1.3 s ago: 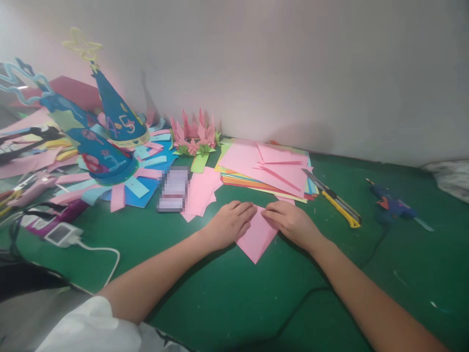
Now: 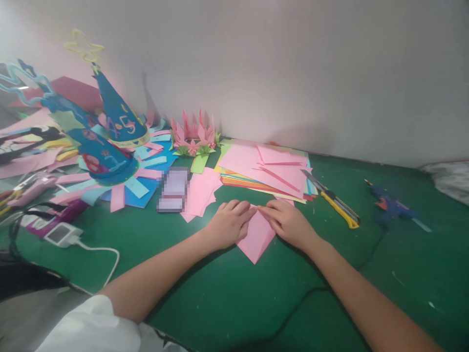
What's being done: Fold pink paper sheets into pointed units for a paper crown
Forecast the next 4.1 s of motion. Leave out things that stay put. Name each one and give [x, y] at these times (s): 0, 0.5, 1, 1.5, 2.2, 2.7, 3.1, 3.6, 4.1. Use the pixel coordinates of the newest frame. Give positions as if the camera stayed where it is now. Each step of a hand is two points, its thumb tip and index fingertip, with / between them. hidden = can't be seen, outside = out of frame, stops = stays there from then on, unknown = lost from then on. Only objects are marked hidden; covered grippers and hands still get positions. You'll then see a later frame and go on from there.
left hand: [248, 222]/[256, 210] [247, 221]/[248, 216] [247, 221]/[248, 216] [248, 222]/[249, 216] [248, 223]/[257, 211] [249, 224]/[257, 211] [247, 224]/[254, 211] [247, 224]/[253, 212] [249, 224]/[258, 213]
right hand: [268, 214]/[256, 210] [263, 214]/[251, 208] [266, 214]/[248, 203] [265, 211]/[254, 213] [283, 215]/[275, 226] [266, 216]/[262, 210] [263, 216]/[258, 218] [267, 215]/[262, 213] [264, 214]/[262, 213]

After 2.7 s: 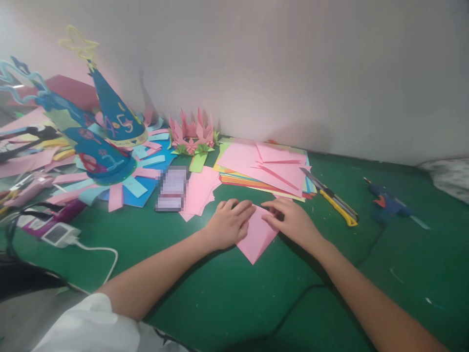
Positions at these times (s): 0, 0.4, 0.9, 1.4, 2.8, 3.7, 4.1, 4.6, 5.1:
folded pink paper sheet: [256, 233] [254, 233] [254, 233] [254, 233] [254, 234] [246, 229] stops
left hand: [248, 222]/[256, 209] [246, 222]/[252, 209] [246, 223]/[252, 211] [248, 222]/[257, 211] [251, 229]/[251, 208] [231, 204]/[231, 196] [234, 205]/[234, 201] [233, 210]/[234, 199] [231, 209]/[234, 211]
right hand: [264, 214]/[261, 208] [262, 215]/[256, 217] [266, 214]/[260, 211] [263, 213]/[260, 212] [259, 222]/[249, 212] [259, 211]/[250, 206] [258, 212]/[252, 210] [245, 221]/[248, 210] [245, 222]/[244, 209]

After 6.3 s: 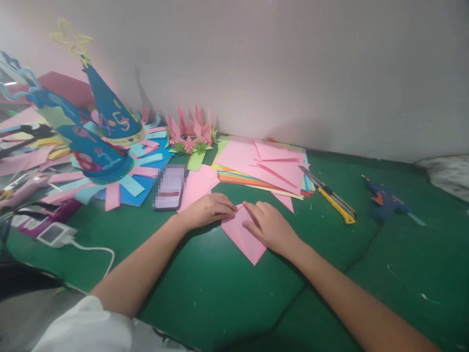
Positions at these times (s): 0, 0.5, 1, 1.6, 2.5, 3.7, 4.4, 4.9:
left hand: [232, 216]/[236, 220] [232, 217]/[236, 220] [231, 217]/[234, 218] [231, 217]/[233, 220] [232, 214]/[228, 221] [243, 220]/[242, 221] [241, 240]/[234, 229] [241, 238]/[235, 222]
right hand: [242, 221]/[243, 206] [243, 221]/[242, 205] [243, 222]/[243, 206] [242, 222]/[243, 205] [241, 222]/[243, 203] [244, 220]/[244, 202] [259, 206]/[250, 209] [254, 214]/[248, 208]

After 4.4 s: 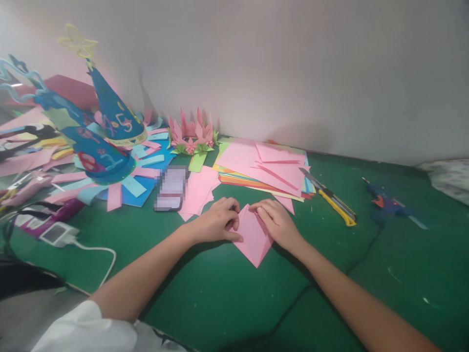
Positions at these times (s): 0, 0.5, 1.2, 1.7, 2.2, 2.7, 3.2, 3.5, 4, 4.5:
folded pink paper sheet: [253, 234] [252, 232] [254, 237] [250, 215] [247, 209] [247, 208] [247, 217] stops
left hand: [242, 242]/[234, 230] [242, 239]/[236, 223] [243, 244]/[252, 235] [237, 216]/[239, 215] [236, 208]/[237, 208] [236, 203]/[233, 201] [223, 220]/[233, 224] [240, 218]/[243, 208] [248, 231]/[245, 200] [251, 246]/[246, 199]
right hand: [259, 208]/[250, 210] [254, 216]/[249, 209] [257, 219]/[252, 214] [264, 203]/[256, 204] [262, 205]/[255, 200] [264, 207]/[262, 206] [273, 215]/[258, 217] [260, 213]/[250, 214] [250, 218]/[246, 209] [248, 235]/[248, 217]

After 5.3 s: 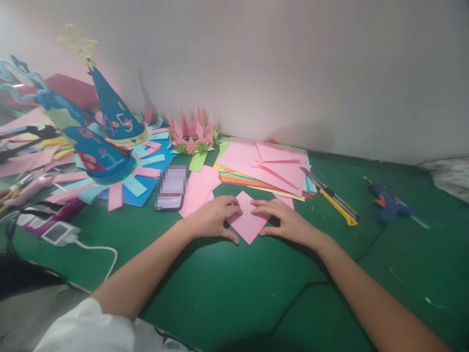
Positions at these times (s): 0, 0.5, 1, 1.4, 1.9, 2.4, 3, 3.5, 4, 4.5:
folded pink paper sheet: [248, 217] [247, 205] [245, 205] [244, 208] [243, 208] [245, 207] [247, 209] [251, 214] [261, 217] [265, 211]
left hand: [240, 243]/[243, 216] [234, 207]/[232, 210] [228, 212]/[227, 214] [225, 213]/[225, 218] [220, 216]/[224, 211] [237, 212]/[230, 205] [239, 216]/[240, 203] [243, 223]/[246, 197] [252, 224]/[251, 209] [247, 210]/[245, 202]
right hand: [260, 233]/[252, 214] [263, 209]/[261, 215] [261, 206]/[270, 218] [259, 209]/[273, 220] [259, 209]/[274, 220] [259, 210]/[273, 218] [261, 212]/[258, 207] [259, 215]/[258, 204] [262, 201]/[262, 206] [270, 196]/[269, 201]

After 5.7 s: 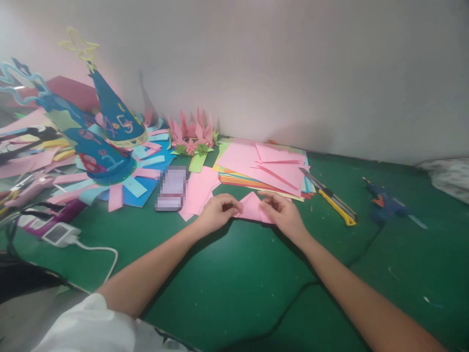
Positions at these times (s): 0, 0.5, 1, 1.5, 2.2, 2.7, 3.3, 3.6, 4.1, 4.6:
left hand: [238, 210]/[240, 211] [231, 209]/[238, 211] [244, 215]/[238, 212] [237, 209]/[239, 200] [235, 204]/[238, 207] [236, 208]/[239, 210] [233, 206]/[237, 208] [235, 207]/[239, 211] [237, 209]/[237, 217] [237, 215]/[236, 221]
right hand: [261, 203]/[258, 195] [258, 210]/[257, 212] [251, 213]/[253, 217] [256, 208]/[251, 201] [255, 209]/[254, 209] [256, 209]/[253, 211] [255, 208]/[253, 211] [255, 210]/[251, 214] [255, 213]/[250, 217] [256, 214]/[252, 216]

